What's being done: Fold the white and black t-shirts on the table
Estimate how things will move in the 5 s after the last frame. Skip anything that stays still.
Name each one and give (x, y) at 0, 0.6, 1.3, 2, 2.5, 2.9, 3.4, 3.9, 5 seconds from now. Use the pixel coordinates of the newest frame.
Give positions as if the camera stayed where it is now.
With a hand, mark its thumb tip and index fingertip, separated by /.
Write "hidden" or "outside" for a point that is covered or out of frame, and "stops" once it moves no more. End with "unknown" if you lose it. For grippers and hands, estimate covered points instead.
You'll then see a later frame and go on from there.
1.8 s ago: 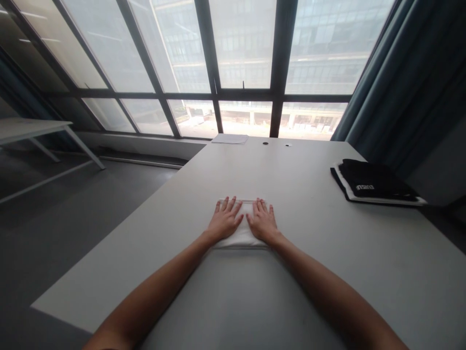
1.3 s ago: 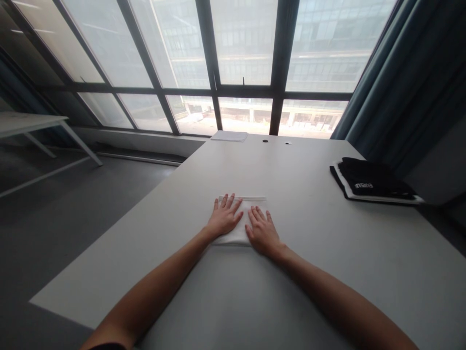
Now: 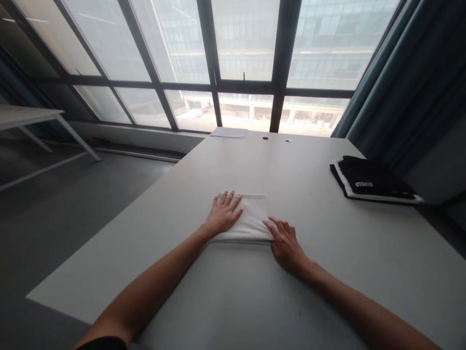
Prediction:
small white t-shirt: (242, 218) (242, 218) (242, 218) (244, 218) (268, 216) (371, 178) (397, 165) (390, 168) (383, 173)
right hand: (277, 241)/(263, 221) (252, 213)/(250, 200) (253, 212)/(254, 199) (262, 215)/(265, 205) (283, 211)/(278, 198) (381, 179)/(371, 163) (411, 170)/(405, 158) (410, 173)/(411, 165) (280, 219)/(278, 205)

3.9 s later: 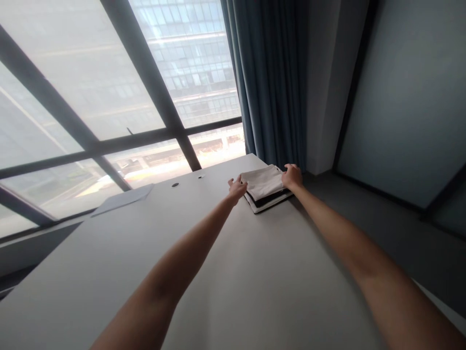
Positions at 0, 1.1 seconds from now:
small white t-shirt: (263, 181) (249, 195)
left hand: (247, 185)/(240, 176) (175, 316)/(182, 287)
right hand: (283, 175)/(282, 167) (177, 315)/(176, 288)

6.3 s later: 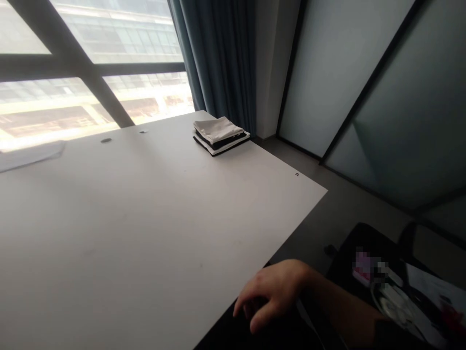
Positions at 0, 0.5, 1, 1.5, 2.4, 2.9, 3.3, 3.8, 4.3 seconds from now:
small white t-shirt: (218, 128) (218, 128) (218, 128) (218, 128) (206, 137) (169, 175) (166, 179) (68, 186) outside
black t-shirt with white logo: (222, 142) (222, 142) (222, 142) (222, 142) (215, 152) (194, 196) (185, 183) stops
large white t-shirt: (229, 147) (229, 147) (229, 147) (229, 147) (220, 158) (201, 201) stops
black t-shirt with pink print: (205, 148) (205, 148) (205, 148) (205, 148) (191, 160) hidden hidden hidden hidden
right hand: (253, 342)/(235, 324) (258, 334)/(224, 333) (206, 228)/(199, 231) (212, 175)/(208, 173) (220, 167)/(216, 166) (205, 215)/(184, 227) (191, 241)/(172, 254) (191, 231)/(175, 237) (191, 229)/(177, 235)

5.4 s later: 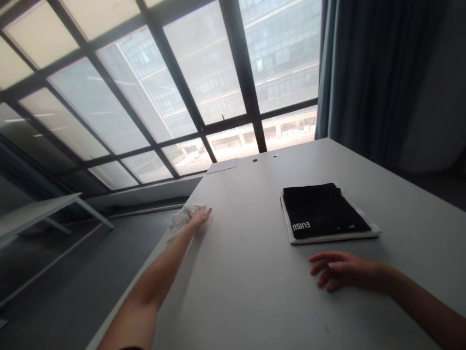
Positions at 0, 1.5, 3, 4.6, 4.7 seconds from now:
black t-shirt with white logo: (320, 210) (192, 219) (178, 214) hidden hidden
large white t-shirt: (333, 236) (333, 236) (333, 236) (205, 216) (206, 213)

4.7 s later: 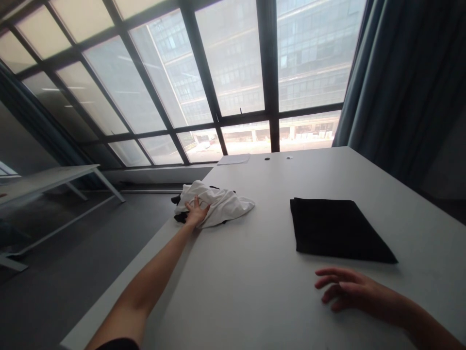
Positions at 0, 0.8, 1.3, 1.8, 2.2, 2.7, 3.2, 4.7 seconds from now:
large white t-shirt: (215, 204) (220, 181) (223, 176) stops
black t-shirt with pink print: (337, 229) (337, 229) (337, 229) (316, 212) (242, 192) (223, 188) (220, 187) (232, 183)
left hand: (211, 205)/(196, 198) (244, 190)/(244, 185) (283, 190)/(282, 182) (290, 172)/(295, 174) (218, 164)/(216, 156) (244, 195)/(245, 189) (238, 184)/(234, 177) (233, 193)/(226, 185)
right hand: (339, 284)/(318, 274) (338, 279)/(317, 269) (340, 278)/(320, 270) (344, 285)/(322, 273) (341, 286)/(322, 276) (338, 281)/(320, 271) (333, 265)/(316, 256) (311, 202)/(305, 200)

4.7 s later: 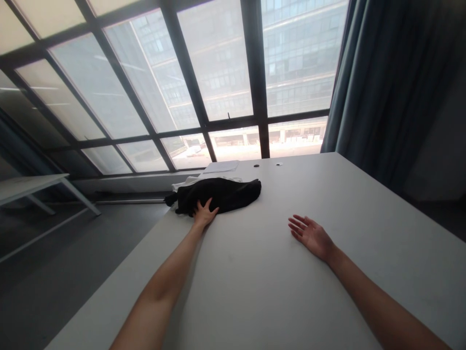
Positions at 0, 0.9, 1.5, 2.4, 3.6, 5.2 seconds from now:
black t-shirt with pink print: (217, 195) (244, 218) (247, 216) (262, 231) (302, 254) hidden
left hand: (218, 207)/(210, 198) (265, 231)/(270, 221) (248, 228)/(240, 217) (252, 238)/(251, 232) (230, 235)/(236, 228) unknown
right hand: (303, 218)/(296, 216) (303, 222)/(297, 216) (296, 225)/(291, 222) (267, 271)/(262, 264) (397, 314)/(382, 296) unknown

